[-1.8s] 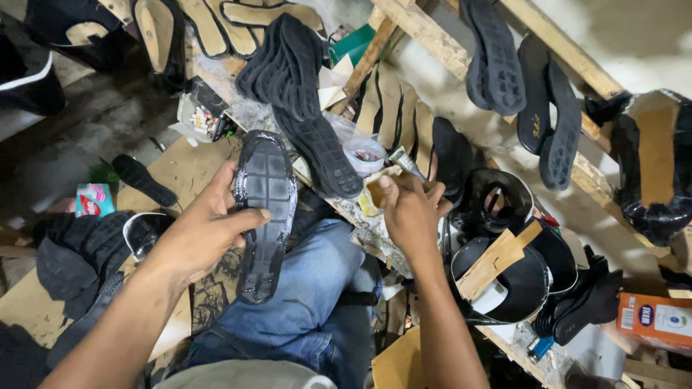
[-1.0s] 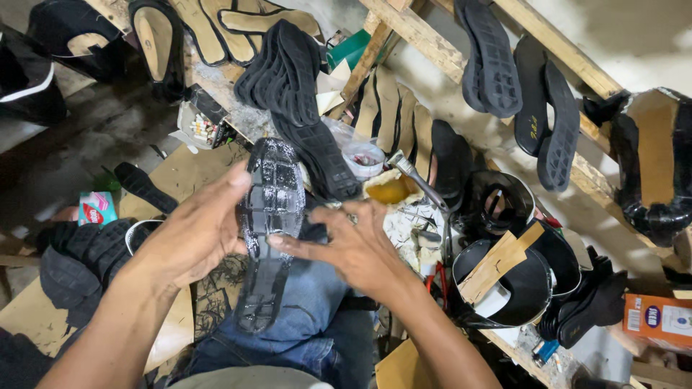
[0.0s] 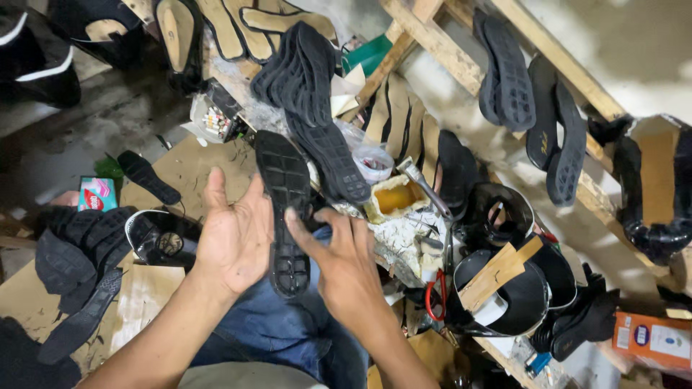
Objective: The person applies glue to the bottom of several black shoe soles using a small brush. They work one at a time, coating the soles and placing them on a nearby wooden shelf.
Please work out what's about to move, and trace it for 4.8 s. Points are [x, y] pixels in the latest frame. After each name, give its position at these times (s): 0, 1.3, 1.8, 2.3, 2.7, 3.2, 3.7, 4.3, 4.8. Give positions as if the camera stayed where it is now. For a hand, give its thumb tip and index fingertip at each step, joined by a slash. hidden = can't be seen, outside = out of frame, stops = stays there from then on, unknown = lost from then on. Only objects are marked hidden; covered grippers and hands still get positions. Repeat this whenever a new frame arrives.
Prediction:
black rubber shoe sole: [287, 211] [231, 116] hidden hidden hidden hidden hidden hidden hidden
black rubber shoe sole: [570, 143] [570, 143] [570, 143] [583, 136] [463, 147] [331, 159] [340, 183] [333, 186] [329, 183]
left hand: [210, 165]/[284, 156] [206, 74]/[241, 70] unknown
right hand: [332, 261]/[290, 220] [314, 268]/[322, 229] [363, 264]/[378, 231] [575, 202]/[660, 187] [435, 257]/[535, 283] [380, 199]/[388, 194] [393, 228]/[389, 193] [366, 232]/[348, 211] [383, 232]/[366, 216]

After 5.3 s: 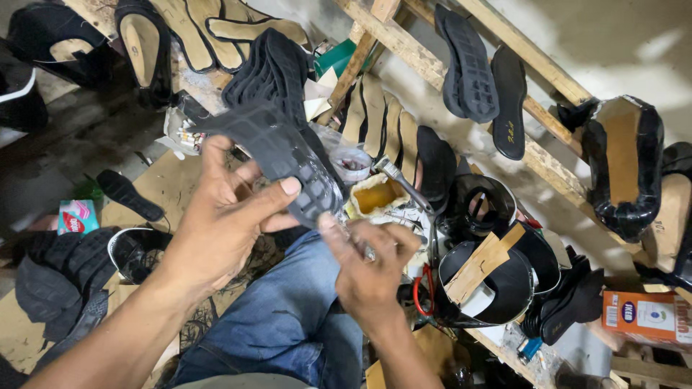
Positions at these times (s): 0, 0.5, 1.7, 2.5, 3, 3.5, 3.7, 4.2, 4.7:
black rubber shoe sole: [279, 157] [328, 122] [292, 203] [286, 239] [286, 246] [285, 244] [283, 230] [278, 201] [292, 212]
left hand: [289, 186]/[252, 133] [276, 192]/[252, 111] [292, 227]/[294, 177] [279, 262]/[289, 191] [278, 267]/[294, 191] [277, 266]/[293, 192] [278, 244]/[281, 188] [278, 230]/[279, 178] [283, 253]/[298, 197]
right hand: [346, 238]/[324, 222] [351, 236]/[363, 205] [324, 235]/[355, 177] [358, 219]/[346, 198] [359, 217]/[332, 206] [358, 221]/[327, 202] [349, 226]/[320, 218] [361, 192]/[374, 194] [342, 205]/[318, 192]

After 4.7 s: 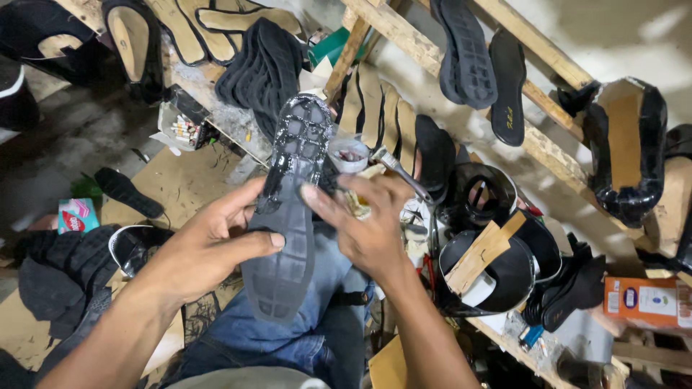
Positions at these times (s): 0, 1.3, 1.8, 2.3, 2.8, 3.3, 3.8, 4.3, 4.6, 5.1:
black rubber shoe sole: [288, 205] [267, 196] [245, 170] [186, 136] [230, 155] [236, 224] [264, 186] [239, 213] [242, 210] [219, 195]
left hand: [278, 247]/[293, 190] [274, 224]/[277, 174] [263, 203]/[256, 148] [234, 174]/[172, 115] [206, 179]/[169, 112] [246, 203]/[253, 171] [264, 195]/[266, 158] [247, 202]/[254, 161] [249, 203]/[256, 157] [226, 195]/[211, 152]
right hand: [337, 198]/[312, 185] [333, 215]/[306, 209] [334, 221]/[300, 214] [310, 239]/[270, 216] [351, 210]/[369, 199] [310, 215]/[286, 182] [288, 214]/[328, 147] [302, 234]/[267, 225] [312, 232]/[273, 228] [349, 199]/[363, 189]

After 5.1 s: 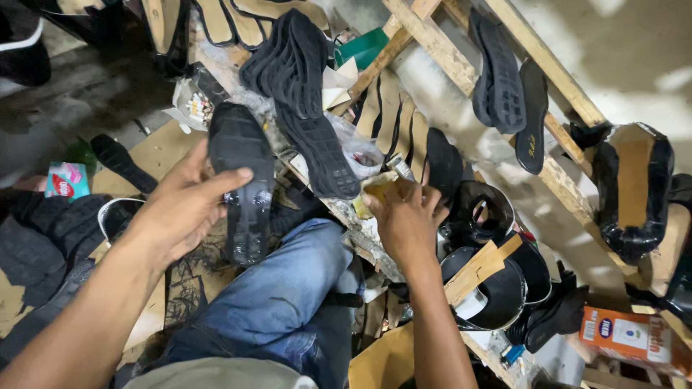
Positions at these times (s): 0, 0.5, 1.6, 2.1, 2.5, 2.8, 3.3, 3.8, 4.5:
black rubber shoe sole: [243, 182] [258, 190] [213, 176] [174, 177] [188, 179] [170, 179] [214, 21] outside outside
black rubber shoe sole: [502, 73] [502, 73] [502, 73] [502, 73] [502, 73] [502, 73] [502, 73] [502, 73] [466, 127]
left hand: [252, 183]/[239, 138] [251, 198]/[249, 133] [90, 74]/[184, 101] [49, 122]/[123, 95] [72, 116]/[146, 98] [105, 109]/[169, 115] [195, 14]/outside outside [433, 171]/[487, 142]
right hand: [366, 202]/[380, 194] [378, 179]/[360, 187] [224, 194]/[201, 144] [215, 194]/[155, 139] [213, 216]/[132, 177] [306, 246]/[293, 208] [400, 257]/[433, 234] [401, 267]/[428, 240] [466, 228]/[498, 209]

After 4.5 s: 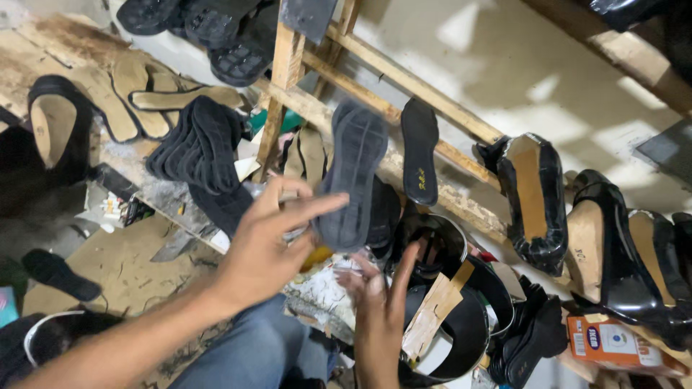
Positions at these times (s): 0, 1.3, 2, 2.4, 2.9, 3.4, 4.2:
black rubber shoe sole: [351, 175] [120, 157] [107, 173] [133, 210] [142, 247] [229, 235] [228, 222]
black rubber shoe sole: hidden [82, 147] [172, 176] [194, 216] [215, 211] hidden hidden
left hand: [303, 232]/[337, 195] outside/[31, 105] [9, 198]/[58, 150] [74, 231]/[126, 206] [131, 231]/[165, 228] [223, 217]/[234, 194] [202, 145]/[195, 118]
right hand: [371, 279]/[408, 248] [110, 288]/[228, 187] [111, 281]/[214, 193] [88, 292]/[191, 210] [190, 241]/[215, 191] [234, 242]/[287, 203] [234, 222]/[256, 184]

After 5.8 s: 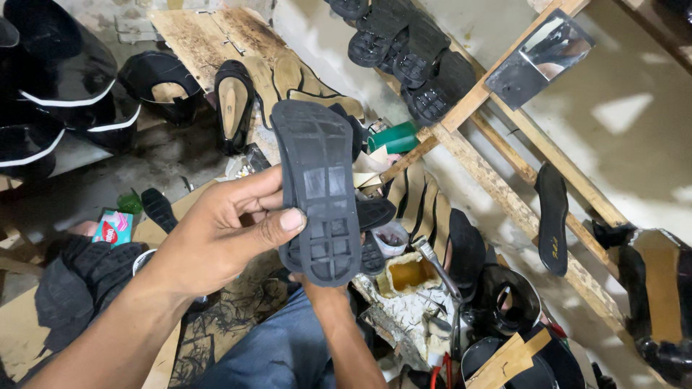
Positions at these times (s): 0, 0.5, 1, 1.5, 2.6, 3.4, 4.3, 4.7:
black rubber shoe sole: [370, 214] [373, 212] [351, 229] [358, 227] [338, 152] [335, 144] [335, 144] hidden
black rubber shoe sole: hidden hidden hidden hidden [368, 232] [355, 225] [362, 236] [368, 218]
pair of stacked black soles: [319, 191] [313, 230] [329, 160] [344, 148] [344, 148] hidden hidden hidden
left hand: [301, 220]/[325, 177] [274, 266]/[312, 213] [333, 153]/[340, 151] [372, 219]/[352, 201] [356, 164]/[357, 147] [367, 228]/[370, 246] [335, 239]/[383, 225] [329, 257]/[386, 228]
right hand: [290, 264]/[308, 206] [298, 263]/[319, 205] [309, 268]/[342, 213] [348, 263]/[392, 237] [363, 284]/[399, 257] [354, 266]/[396, 241] [369, 279]/[407, 248] [370, 284]/[404, 246]

